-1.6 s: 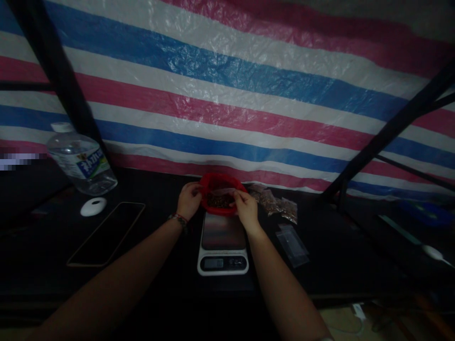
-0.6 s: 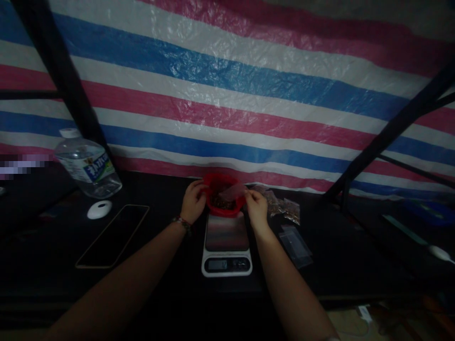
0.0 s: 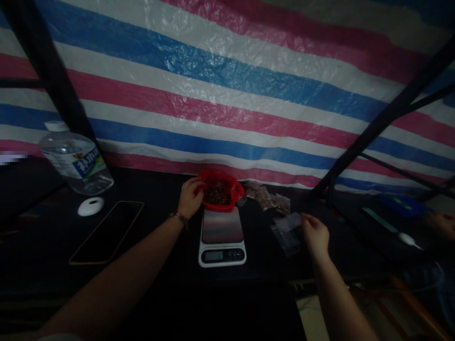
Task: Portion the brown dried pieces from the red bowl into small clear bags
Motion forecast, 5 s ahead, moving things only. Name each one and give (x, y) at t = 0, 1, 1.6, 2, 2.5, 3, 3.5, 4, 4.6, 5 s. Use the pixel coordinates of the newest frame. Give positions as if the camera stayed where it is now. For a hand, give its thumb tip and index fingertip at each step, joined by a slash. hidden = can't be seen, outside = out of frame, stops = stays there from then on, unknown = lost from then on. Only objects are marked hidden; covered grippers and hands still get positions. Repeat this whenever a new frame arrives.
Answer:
small clear zip bag: (289, 223) (281, 226) (284, 228) (285, 230) stops
small clear zip bag: (263, 197) (263, 197) (258, 193) (246, 183) (223, 194) (220, 198) (220, 200) (221, 199) (219, 192) (218, 191)
left hand: (201, 190)/(206, 186) (200, 190)/(204, 184) (200, 190)/(205, 184) (206, 191)/(208, 185) (214, 194)/(212, 195) (220, 200)/(220, 201) (221, 202)/(221, 204) (220, 205)/(218, 208) (207, 199)/(212, 201) (204, 189)/(204, 193)
right hand: (303, 218)/(302, 215) (278, 232)/(280, 221) (264, 192)/(265, 189) (253, 184)/(256, 171) (232, 191)/(237, 175) (220, 205)/(218, 198) (223, 204)/(216, 200) (224, 205)/(224, 209) (229, 200)/(226, 198) (227, 194)/(227, 182)

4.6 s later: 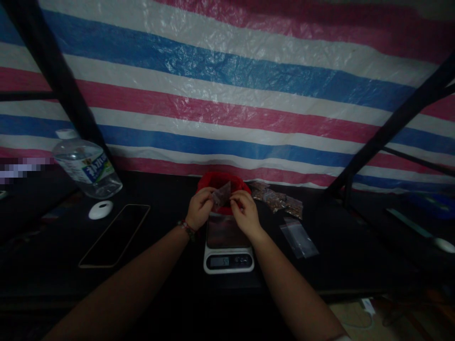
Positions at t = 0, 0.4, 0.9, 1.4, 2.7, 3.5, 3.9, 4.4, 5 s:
small clear zip bag: (223, 195) (222, 194) (226, 195) (225, 197) (222, 193) (223, 195) (223, 198) (223, 198) (287, 204)
left hand: (211, 202)/(216, 204) (208, 191)/(208, 196) (209, 193)/(211, 196) (211, 194)/(213, 197) (219, 204)/(225, 199) (218, 201)/(223, 194) (218, 200)/(219, 187) (217, 198)/(215, 184) (219, 200)/(222, 188)
right hand: (234, 203)/(230, 200) (231, 196)/(232, 183) (240, 195)/(240, 191) (241, 196)/(236, 192) (232, 200)/(234, 197) (238, 196)/(237, 197) (238, 196)/(240, 184) (240, 196)/(240, 186) (300, 209)/(298, 204)

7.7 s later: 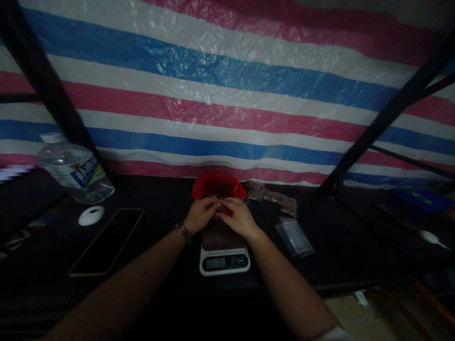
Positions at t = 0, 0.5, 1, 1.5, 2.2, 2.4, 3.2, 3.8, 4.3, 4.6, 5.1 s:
small clear zip bag: (221, 207) (220, 209) (220, 210) (220, 212) (219, 199) (220, 197) (223, 197) (222, 200) (221, 199) (217, 198) (213, 198)
left hand: (220, 205)/(221, 210) (219, 206)/(220, 210) (220, 207)/(220, 213) (217, 211)/(216, 217) (209, 202)/(214, 202) (208, 198)/(210, 198) (213, 198)/(215, 197) (214, 200)/(216, 199) (211, 196)/(213, 196) (205, 192)/(208, 191) (204, 191)/(206, 190)
right hand: (219, 214)/(216, 203) (222, 207)/(216, 207) (221, 209)/(216, 207) (225, 210)/(224, 213) (230, 200)/(229, 188) (231, 199)/(229, 196) (234, 195)/(234, 192) (231, 199)/(231, 197) (233, 197)/(235, 189) (233, 198)/(232, 193) (224, 206)/(222, 199)

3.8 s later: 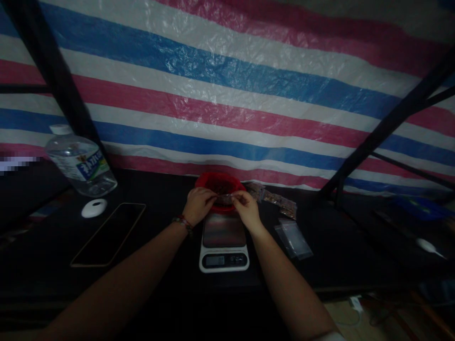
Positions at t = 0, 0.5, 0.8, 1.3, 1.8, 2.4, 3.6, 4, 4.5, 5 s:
small clear zip bag: (224, 199) (222, 198) (219, 196) (213, 196) (210, 186) (207, 185) (209, 190) (208, 190) (209, 181) (213, 191)
left hand: (216, 199)/(218, 198) (213, 195)/(215, 195) (207, 190)/(210, 190) (206, 190)/(208, 189) (210, 193)/(210, 193) (206, 190)/(207, 190) (204, 188)/(206, 188) (204, 188)/(206, 188) stops
right hand: (233, 198)/(232, 197) (235, 196)/(237, 189) (235, 198)/(233, 192) (226, 205)/(223, 198) (232, 181)/(230, 181) (229, 179)/(228, 180) (223, 197)/(218, 194) (222, 197)/(217, 196) (225, 191)/(223, 193) (233, 191)/(229, 189)

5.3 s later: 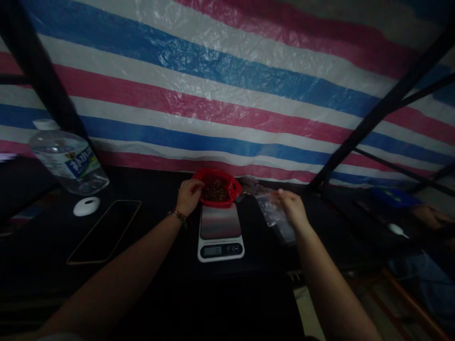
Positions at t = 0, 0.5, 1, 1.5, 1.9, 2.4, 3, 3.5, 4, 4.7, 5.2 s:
small clear zip bag: (270, 207) (290, 228) (281, 223) (286, 226) stops
small clear zip bag: (278, 199) (278, 199) (278, 199) (273, 194) (263, 184) (216, 184) (214, 198) (214, 200) (215, 200) (215, 189) (215, 190)
left hand: (199, 187)/(204, 186) (198, 189)/(204, 187) (198, 190)/(205, 188) (198, 191)/(205, 190) (204, 191)/(208, 189) (212, 190)/(210, 193) (216, 197)/(213, 201) (215, 197)/(214, 203) (216, 199)/(214, 206) (208, 192)/(212, 194) (203, 185)/(202, 191)
right hand: (277, 192)/(271, 195) (288, 218)/(287, 210) (271, 232)/(274, 216) (278, 200)/(278, 191) (265, 178)/(262, 179) (232, 181)/(232, 174) (215, 202)/(210, 194) (215, 203)/(212, 196) (219, 200)/(214, 202) (226, 194)/(222, 192) (226, 191)/(225, 188)

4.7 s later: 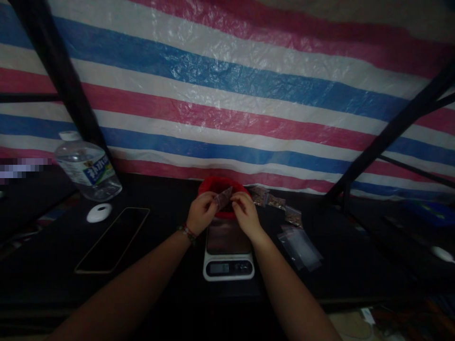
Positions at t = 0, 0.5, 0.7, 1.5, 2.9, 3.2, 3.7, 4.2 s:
small clear zip bag: (223, 199) (224, 200) (227, 194) (229, 199) (228, 197) (232, 195) (252, 195) (294, 243)
left hand: (215, 202)/(220, 204) (211, 194)/(210, 200) (210, 193)/(209, 193) (221, 206)/(219, 190) (213, 206)/(217, 206) (213, 205)/(217, 205) (210, 205)/(215, 201) (221, 192)/(223, 194)
right hand: (234, 204)/(231, 202) (235, 201)/(233, 197) (239, 197)/(238, 195) (239, 196)/(236, 196) (237, 198)/(234, 197) (240, 196)/(236, 197) (257, 202)/(255, 194) (315, 249)/(304, 238)

